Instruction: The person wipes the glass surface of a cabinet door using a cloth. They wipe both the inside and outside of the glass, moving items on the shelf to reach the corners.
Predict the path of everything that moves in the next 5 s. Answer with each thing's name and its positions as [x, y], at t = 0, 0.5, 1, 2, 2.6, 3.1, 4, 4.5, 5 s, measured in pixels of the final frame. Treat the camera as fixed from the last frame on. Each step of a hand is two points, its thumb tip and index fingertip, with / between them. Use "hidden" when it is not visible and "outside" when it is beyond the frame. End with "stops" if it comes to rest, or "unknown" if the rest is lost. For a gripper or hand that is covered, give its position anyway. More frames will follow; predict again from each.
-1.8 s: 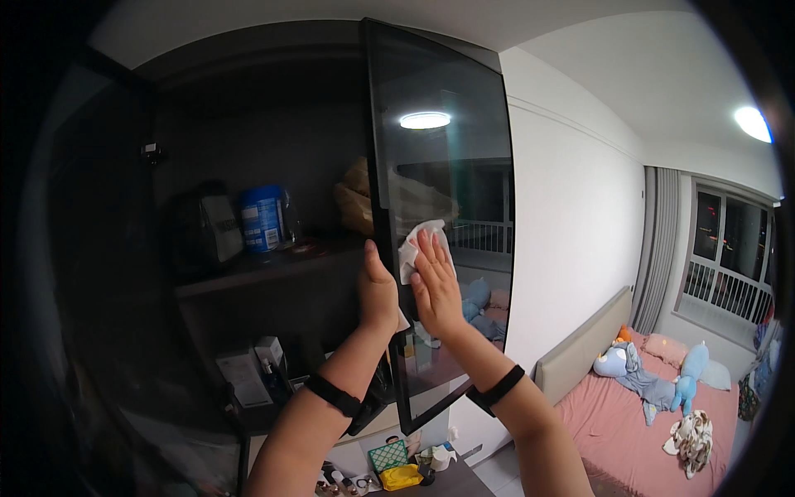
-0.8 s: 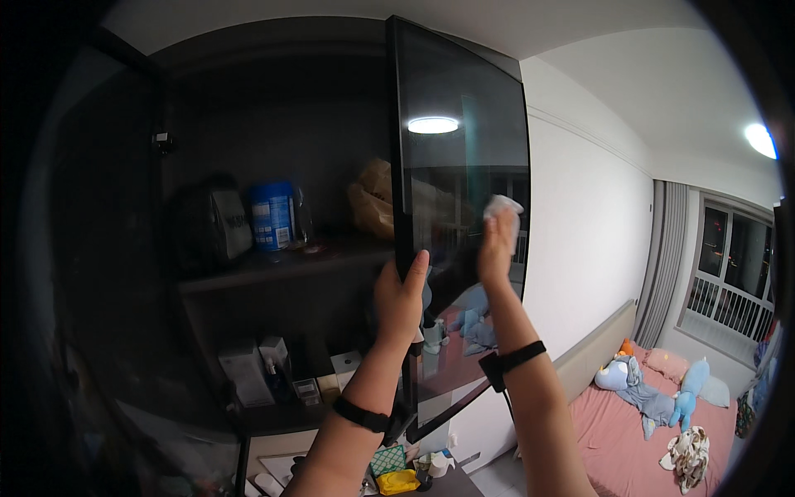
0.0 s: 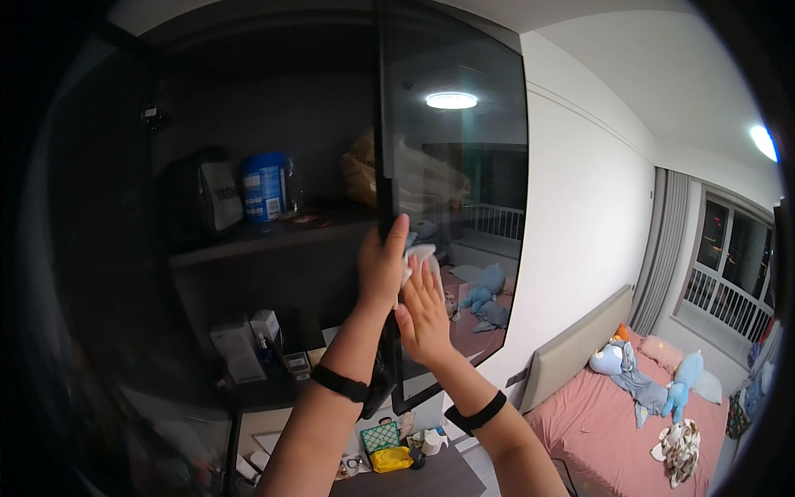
black-framed glass cabinet door: [457, 193] [449, 198] [450, 201] [448, 206] [448, 207] [447, 206] [450, 207] [449, 206] [450, 213]
white wipe: [421, 263] [485, 269] [484, 283] [413, 325] [457, 295] [426, 275] [506, 292] [419, 375] [471, 363]
white wipe: hidden [393, 306] [394, 306] hidden hidden [399, 391] [403, 394] hidden hidden
left hand: [398, 218]/[402, 232] [401, 221]/[404, 238] [407, 222]/[408, 239] [376, 349]/[393, 340] [372, 346]/[392, 347] [371, 347]/[390, 346] [373, 352]/[392, 354] [372, 354]/[387, 352] [375, 355]/[393, 356]
right hand: [403, 302]/[407, 267] [476, 278]/[486, 259] [475, 292]/[488, 276] [406, 354]/[404, 329] [449, 315]/[460, 295] [422, 301]/[427, 275] [498, 304]/[506, 291] [409, 392]/[415, 369] [455, 375]/[466, 364]

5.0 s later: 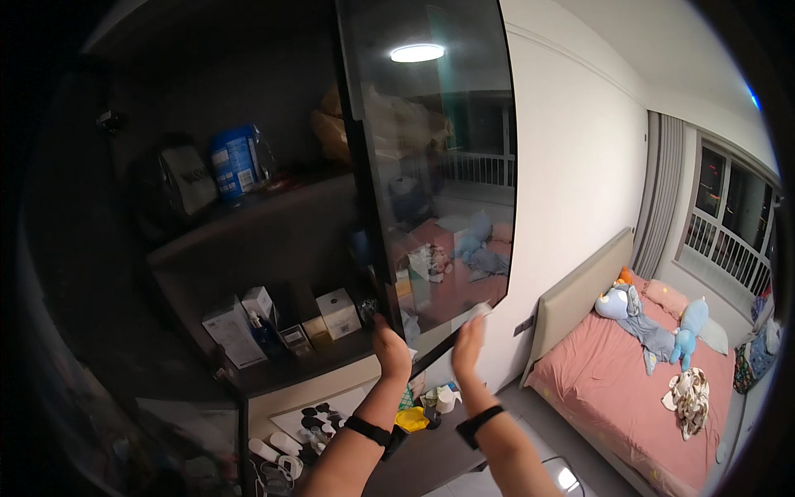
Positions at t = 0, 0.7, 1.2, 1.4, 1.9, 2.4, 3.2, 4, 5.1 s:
black-framed glass cabinet door: [440, 155] [430, 158] [441, 159] [446, 157] [452, 146] [444, 136] [447, 125] [443, 125] [583, 137]
white wipe: [479, 313] [416, 364] [414, 339] [425, 355] [427, 324] [415, 153] [390, 7] [408, 32] [662, 45]
white wipe: hidden hidden hidden hidden hidden [374, 209] [370, 119] [365, 125] [611, 45]
left hand: [376, 315]/[396, 314] [378, 334]/[392, 332] [386, 337]/[402, 338] [388, 334]/[400, 336] [392, 323]/[411, 320] [337, 132]/[386, 130] [334, 12]/[367, 52] [335, 20]/[362, 61] [640, 82]/[626, 48]
right hand: [464, 327]/[475, 315] [410, 385]/[417, 360] [414, 366]/[413, 341] [415, 378]/[414, 355] [422, 349]/[422, 319] [413, 195]/[403, 158] [395, 36]/[395, 13] [396, 55]/[408, 30] [653, 46]/[642, 69]

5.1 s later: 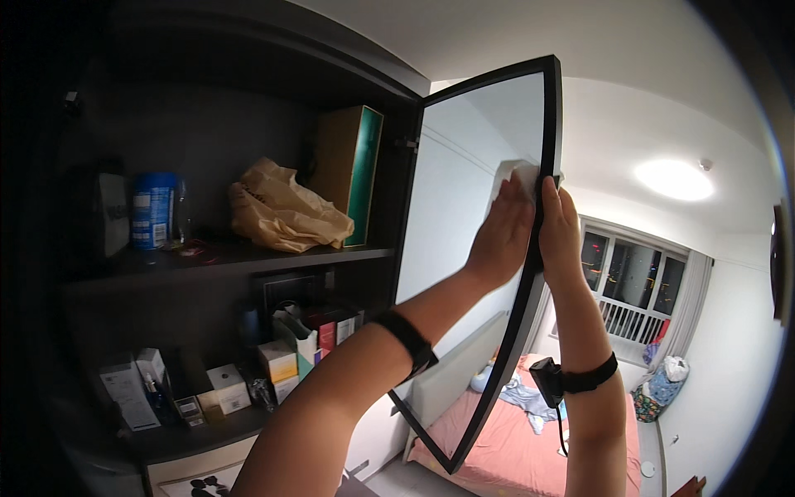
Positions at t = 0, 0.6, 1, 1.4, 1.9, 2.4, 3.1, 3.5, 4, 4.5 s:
black-framed glass cabinet door: [470, 255] [481, 254] [488, 247] [482, 246] [473, 256] [479, 265] [475, 268] [474, 275] stops
white wipe: [558, 181] [540, 225] [544, 229] [547, 223] [538, 222] [546, 231] [538, 238] [539, 244] [531, 255] [535, 260]
white wipe: [513, 180] [428, 162] [437, 132] [514, 107] [410, 197] [512, 305] [400, 307] [487, 302] [401, 386] [491, 338]
left hand: [528, 212]/[525, 181] [448, 170]/[436, 153] [444, 129]/[440, 116] [533, 135]/[536, 114] [444, 215]/[435, 196] [525, 355]/[526, 316] [419, 324]/[405, 305] [493, 339]/[495, 309] [424, 393]/[407, 384] [502, 387]/[508, 352]
right hand: [549, 183]/[533, 200] [564, 200]/[552, 221] [561, 200]/[551, 226] [562, 201]/[551, 229] [561, 197]/[548, 224] [569, 197]/[553, 226] [564, 202]/[548, 231] [576, 204]/[549, 228] [576, 218]/[546, 237] [570, 241]/[552, 240]

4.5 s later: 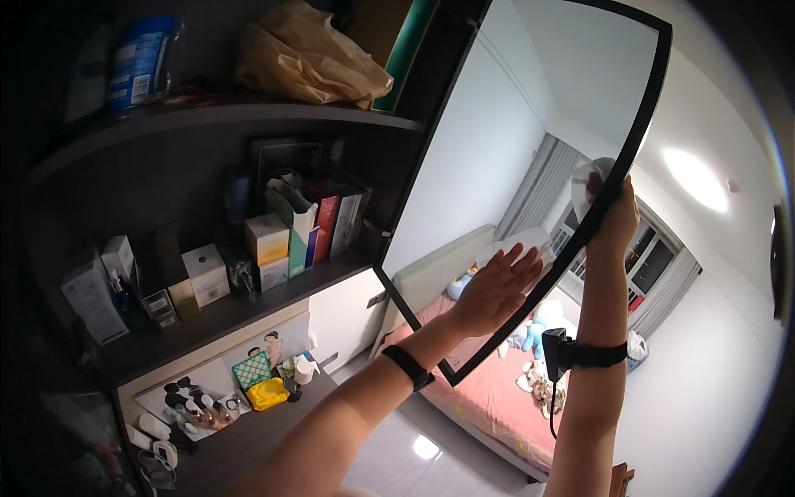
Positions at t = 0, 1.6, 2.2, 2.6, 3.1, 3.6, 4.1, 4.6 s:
black-framed glass cabinet door: [515, 180] [514, 177] [518, 176] [517, 177] [524, 178] [520, 179] [525, 170] [534, 156]
white wipe: [589, 184] [580, 190] [587, 183] [583, 186] [606, 154] [597, 134] [619, 124] [625, 124]
white wipe: [524, 250] [373, 205] [372, 230] [408, 216] [414, 165] [417, 152] [433, 137] [433, 18]
left hand: [525, 307]/[537, 270] [382, 205]/[384, 202] [395, 231]/[394, 230] [401, 190]/[408, 190] [418, 137]/[425, 139] [424, 124]/[423, 126] [431, 116]/[430, 112] [438, 32]/[439, 30]
right hand: [629, 181]/[611, 172] [630, 182]/[608, 177] [632, 185]/[605, 179] [629, 187]/[606, 188] [629, 118]/[617, 137] [609, 94]/[615, 113] [620, 116]/[626, 132] [621, 119]/[625, 136]

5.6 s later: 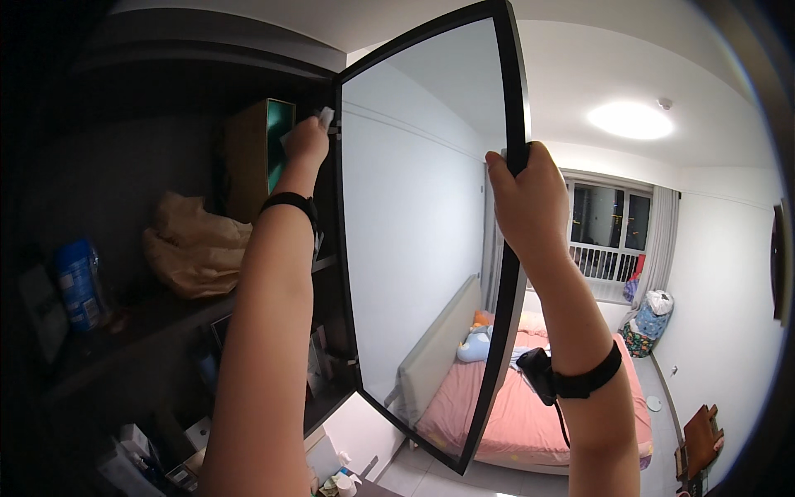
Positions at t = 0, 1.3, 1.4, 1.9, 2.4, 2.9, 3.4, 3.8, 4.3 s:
black-framed glass cabinet door: [420, 236] [297, 279] [297, 283] [298, 315] [348, 382] [400, 330] [423, 332] [422, 330] [422, 336]
white wipe: [503, 157] [294, 215] [327, 196] [388, 371] [373, 465] [449, 448] [489, 419] [497, 413] [493, 418]
white wipe: [317, 123] [206, 105] [203, 99] [234, 223] [295, 350] [422, 414] [436, 467] outside outside
left hand: [324, 114]/[316, 125] [226, 85]/[220, 130] [224, 93]/[218, 140] [219, 163]/[223, 198] [320, 368]/[315, 376] [433, 433]/[419, 429] [414, 462]/[422, 446] [332, 489]/[332, 480] outside
right hand: [498, 159]/[517, 177] [286, 188]/[295, 178] [322, 169]/[329, 164] [390, 366]/[386, 358] [380, 466]/[378, 454] [404, 452]/[438, 431] [459, 427]/[471, 415] [468, 419]/[478, 409] [465, 424]/[479, 419]

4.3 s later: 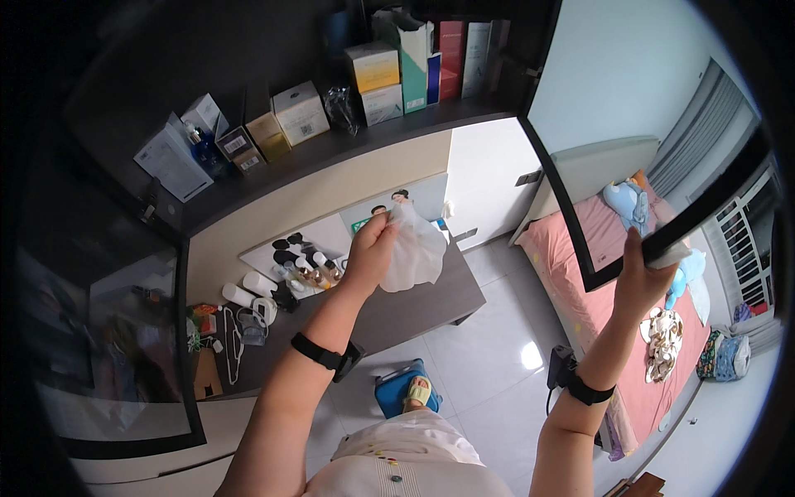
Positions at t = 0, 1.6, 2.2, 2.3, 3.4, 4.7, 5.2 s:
black-framed glass cabinet door: [634, 87] hidden [615, 228] stops
white wipe: [665, 248] [536, 325] [448, 387] [444, 389] [438, 396] [481, 372] [470, 342]
white wipe: [412, 248] [371, 373] [367, 404] [371, 403] [399, 391] [388, 353] [360, 338]
blue plastic stool: [404, 391] [404, 391] [404, 391] [404, 391] [416, 378] [408, 364] [408, 364]
left hand: [394, 226]/[401, 223] [363, 363]/[365, 363] [354, 393]/[358, 393] [360, 396]/[364, 396] [393, 387]/[393, 384] [374, 352]/[378, 347] [348, 335]/[352, 329]
right hand: [634, 227]/[649, 236] [538, 325]/[547, 321] [452, 376]/[458, 378] [443, 382]/[449, 386] [441, 389]/[443, 390] [479, 362]/[479, 363] [472, 338]/[471, 335]

